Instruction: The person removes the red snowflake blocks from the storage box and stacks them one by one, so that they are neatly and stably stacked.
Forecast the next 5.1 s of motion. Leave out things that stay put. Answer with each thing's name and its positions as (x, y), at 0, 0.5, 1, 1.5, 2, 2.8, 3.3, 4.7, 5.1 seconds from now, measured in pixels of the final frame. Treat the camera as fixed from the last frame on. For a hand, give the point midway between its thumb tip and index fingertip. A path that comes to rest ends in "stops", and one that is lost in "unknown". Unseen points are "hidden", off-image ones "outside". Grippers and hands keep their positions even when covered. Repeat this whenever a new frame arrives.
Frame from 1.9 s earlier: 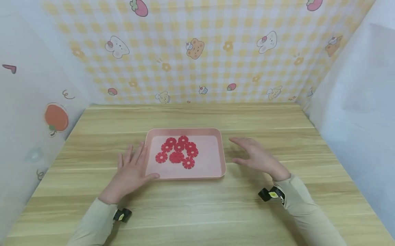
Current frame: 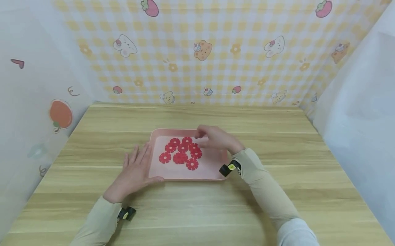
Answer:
red snowflake block: (194, 148) (194, 148) (194, 147) (194, 147) (194, 147) (208, 140) (230, 138) (244, 150) (244, 151)
right hand: (194, 142) (191, 146) (191, 149) (190, 149) (190, 149) (205, 141) (228, 139) (243, 152) (241, 147)

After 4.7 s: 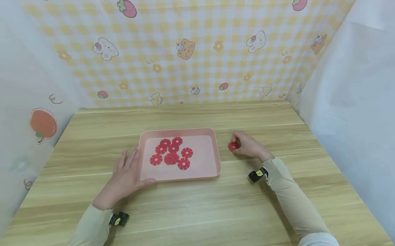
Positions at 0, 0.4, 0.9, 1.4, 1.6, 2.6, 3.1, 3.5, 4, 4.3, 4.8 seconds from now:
red snowflake block: (187, 152) (187, 152) (187, 152) (187, 152) (187, 152) (185, 152) (185, 152) (186, 150) (192, 142) (197, 137) (216, 135)
right hand: (232, 148) (230, 143) (221, 137) (200, 136) (193, 137) (182, 156) (181, 155) (181, 154) (185, 145) (191, 140) (209, 138)

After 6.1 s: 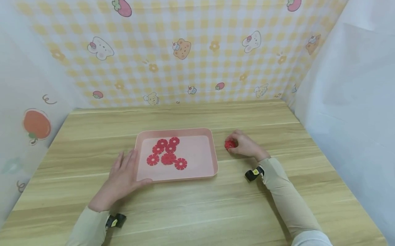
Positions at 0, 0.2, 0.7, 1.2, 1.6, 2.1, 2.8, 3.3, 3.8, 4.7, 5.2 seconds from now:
red snowflake block: (171, 148) (171, 148) (171, 148) (171, 148) (171, 148) (171, 148) (171, 148) (170, 148) (171, 148) (180, 138) (199, 134)
right hand: (226, 147) (226, 147) (227, 145) (221, 138) (206, 134) (185, 138) (168, 147) (166, 150) (167, 150) (174, 143) (196, 136)

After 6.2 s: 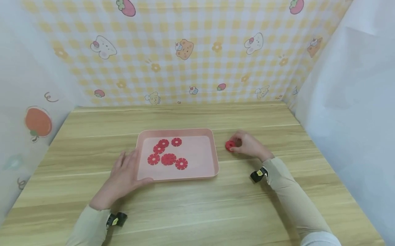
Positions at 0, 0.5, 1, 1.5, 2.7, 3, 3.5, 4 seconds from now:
red snowflake block: (167, 159) (167, 159) (167, 159) (167, 159) (166, 160) (167, 160) (170, 153) (176, 159)
right hand: (228, 147) (229, 148) (222, 141) (202, 139) (163, 163) (163, 163) (165, 157) (173, 162)

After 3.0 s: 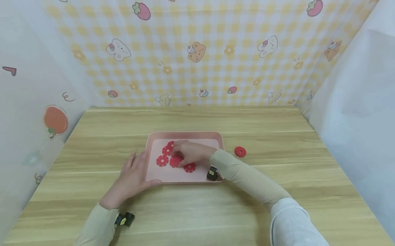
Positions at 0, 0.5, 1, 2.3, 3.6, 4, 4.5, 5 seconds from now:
red snowflake block: (176, 161) (179, 155) (185, 161) (199, 141) (242, 150) stops
right hand: (172, 165) (175, 158) (182, 164) (195, 143) (241, 152) (240, 152) (239, 147) (227, 138)

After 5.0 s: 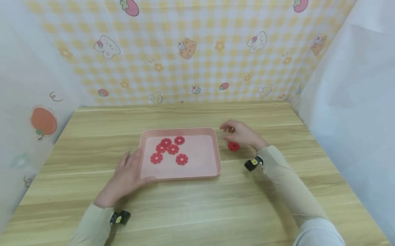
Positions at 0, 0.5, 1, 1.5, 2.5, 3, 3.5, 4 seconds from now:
red snowflake block: (181, 159) (181, 159) (181, 159) (181, 159) (179, 154) (180, 150) (189, 138) (219, 135)
right hand: (220, 133) (191, 134) (170, 143) (176, 160) (175, 157) (177, 153) (186, 140) (216, 136)

